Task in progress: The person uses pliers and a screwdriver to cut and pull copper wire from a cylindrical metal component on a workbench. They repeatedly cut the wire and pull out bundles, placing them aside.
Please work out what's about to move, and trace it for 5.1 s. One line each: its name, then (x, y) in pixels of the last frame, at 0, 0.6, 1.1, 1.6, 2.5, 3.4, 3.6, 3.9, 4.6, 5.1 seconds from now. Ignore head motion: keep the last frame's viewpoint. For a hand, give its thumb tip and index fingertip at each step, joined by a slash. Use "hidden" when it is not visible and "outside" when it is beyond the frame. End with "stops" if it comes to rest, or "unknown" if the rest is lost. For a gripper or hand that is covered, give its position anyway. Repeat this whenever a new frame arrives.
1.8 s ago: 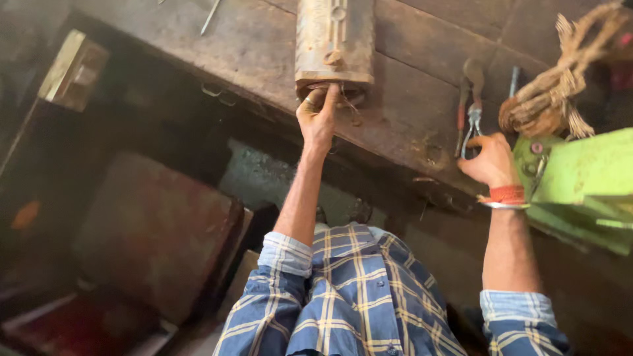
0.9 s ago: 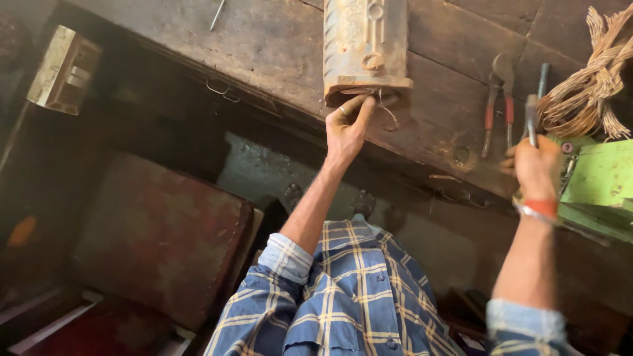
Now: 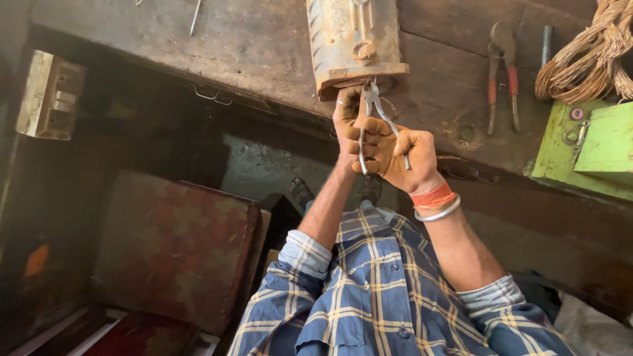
small silver cutting pliers: (376, 113) (378, 114) (389, 112) (388, 105) (375, 106) (381, 101) (380, 121) (412, 137) (383, 112) (382, 111)
left hand: (368, 96)/(367, 93) (367, 97)/(368, 95) (342, 112)/(346, 103) (360, 86)/(364, 84) (365, 88)/(363, 84) (366, 94)/(365, 89) (369, 89)/(366, 87) (367, 83)/(370, 84) (357, 104)/(359, 99) (361, 95)/(365, 93)
right hand: (402, 144)/(363, 122) (391, 150)/(382, 137) (404, 128)/(400, 120) (408, 124)/(399, 116) (404, 130)/(367, 116) (403, 119)/(402, 119) (405, 137)/(395, 135) (424, 175)/(404, 158) (408, 152)/(370, 128) (404, 139)/(382, 123)

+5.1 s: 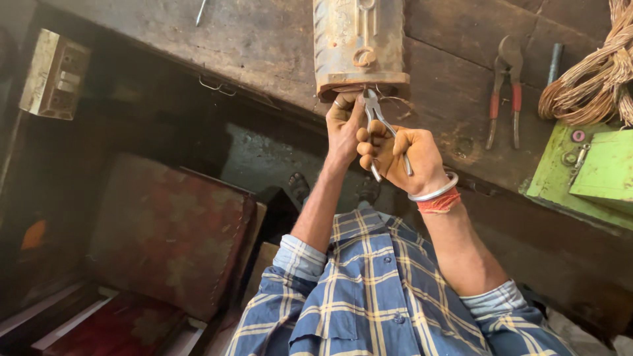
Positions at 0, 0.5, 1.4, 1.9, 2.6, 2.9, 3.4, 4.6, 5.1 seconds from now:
small silver cutting pliers: (375, 117) (381, 104) (372, 118) (371, 119) (466, 137) (475, 97) (469, 86) stops
left hand: (362, 100)/(366, 98) (365, 94)/(368, 90) (359, 93)/(366, 94) (356, 95)/(362, 95) (303, 114)/(294, 116) (335, 96)/(328, 95) (346, 94)/(315, 91) (355, 103)/(320, 90) (352, 97)/(317, 82)
right hand: (398, 146)/(377, 129) (385, 134)/(376, 135) (405, 157)/(363, 127) (401, 155)/(359, 125) (466, 178)/(447, 150) (463, 124)/(477, 107) (399, 112)/(407, 114) (363, 97)/(364, 97) (364, 92)/(366, 92)

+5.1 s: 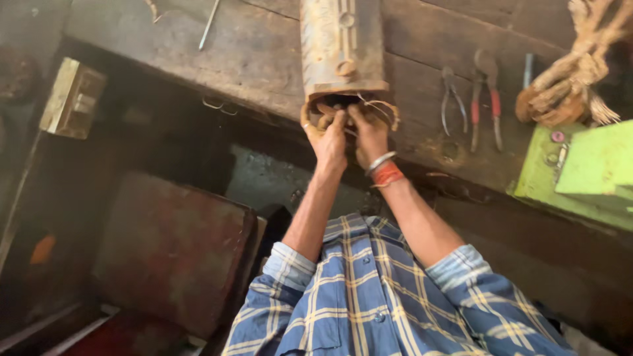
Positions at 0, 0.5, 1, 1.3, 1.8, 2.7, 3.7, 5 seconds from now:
red-handled cable cutters: (486, 96) (486, 96) (502, 113) (429, 185) (354, 162) (352, 145) (344, 145) (356, 153)
left hand: (343, 113)/(310, 101) (343, 115)/(340, 107) (342, 117)/(342, 117) (336, 124)/(343, 126) (335, 154)/(361, 151) (366, 158)/(359, 146) (374, 161)/(350, 150) (328, 105)/(334, 101)
right hand: (354, 108)/(356, 108) (480, 147)/(503, 128) (486, 141)/(484, 133) (408, 215)/(410, 209) (350, 192)/(343, 180) (345, 190)/(357, 165) (337, 189)/(336, 177) (362, 194)/(358, 190)

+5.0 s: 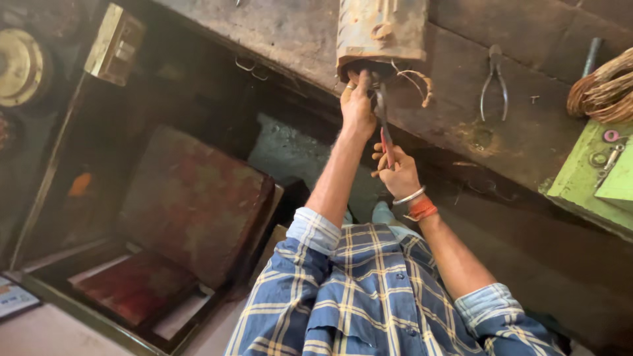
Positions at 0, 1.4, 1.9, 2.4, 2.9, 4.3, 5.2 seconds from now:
red-handled cable cutters: (384, 127) (525, 115) (525, 116) (525, 115) (522, 109) stops
copper wire winding of the motor: (368, 79) (379, 77) (381, 80) (385, 84) (388, 82) (373, 77) (367, 80)
left hand: (362, 73)/(368, 71) (384, 102)/(369, 92) (386, 90)/(380, 88) (413, 96)/(383, 82) (413, 92)/(398, 90) (375, 79)/(371, 69) (371, 79)/(349, 75)
right hand: (383, 170)/(380, 166) (512, 155)/(521, 142) stops

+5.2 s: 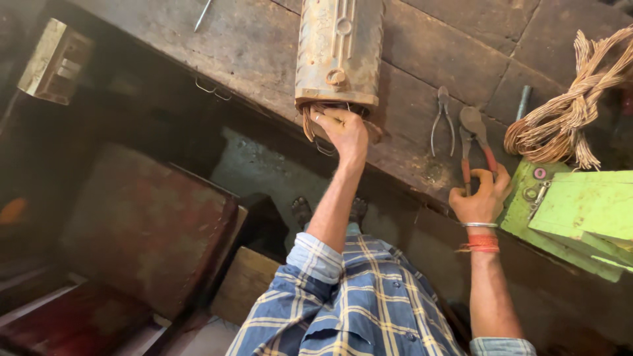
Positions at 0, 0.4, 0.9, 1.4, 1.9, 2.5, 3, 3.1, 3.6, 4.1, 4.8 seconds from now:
red-handled cable cutters: (475, 147) (474, 151) (471, 146) (475, 147) (420, 193) (345, 157) (348, 145) (348, 145) (348, 146) (340, 142) (339, 136)
left hand: (335, 111)/(314, 105) (324, 105)/(328, 94) (334, 103)/(321, 90) (339, 104)/(315, 95) (340, 173)/(343, 165) (325, 171)/(348, 169) (332, 152)/(351, 143) (328, 153)/(347, 141) (342, 159)/(357, 147) (360, 167)/(340, 136) (365, 162)/(338, 141)
right hand: (464, 189)/(473, 178) (463, 189)/(471, 179) (461, 188)/(469, 176) (462, 185)/(470, 177) (401, 230)/(397, 218) (339, 195)/(324, 182) (342, 178)/(335, 176) (342, 176)/(336, 177) (336, 175)/(335, 168) (331, 189)/(330, 170) (326, 172)/(324, 159)

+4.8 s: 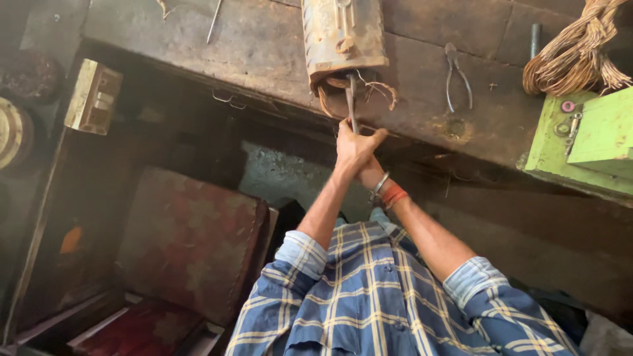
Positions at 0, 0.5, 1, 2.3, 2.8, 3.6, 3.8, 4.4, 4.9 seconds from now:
red-handled cable cutters: (353, 115) (352, 110) (351, 113) (400, 171) (483, 110) (480, 110) (478, 107) (474, 105) (473, 104)
left hand: (384, 131)/(353, 118) (371, 123)/(354, 119) (378, 119)/(352, 115) (341, 72)/(310, 62) (327, 80)/(305, 57) (390, 98)/(342, 69) (396, 106)/(341, 70) (359, 99)/(353, 84) (365, 89)/(336, 69)
right hand: (347, 154)/(343, 142) (350, 149)/(345, 140) (330, 169)/(341, 140) (402, 204)/(399, 196) (482, 148)/(485, 133) (482, 153)/(489, 139) (479, 149)/(487, 134) (473, 146)/(481, 131) (473, 145)/(481, 128)

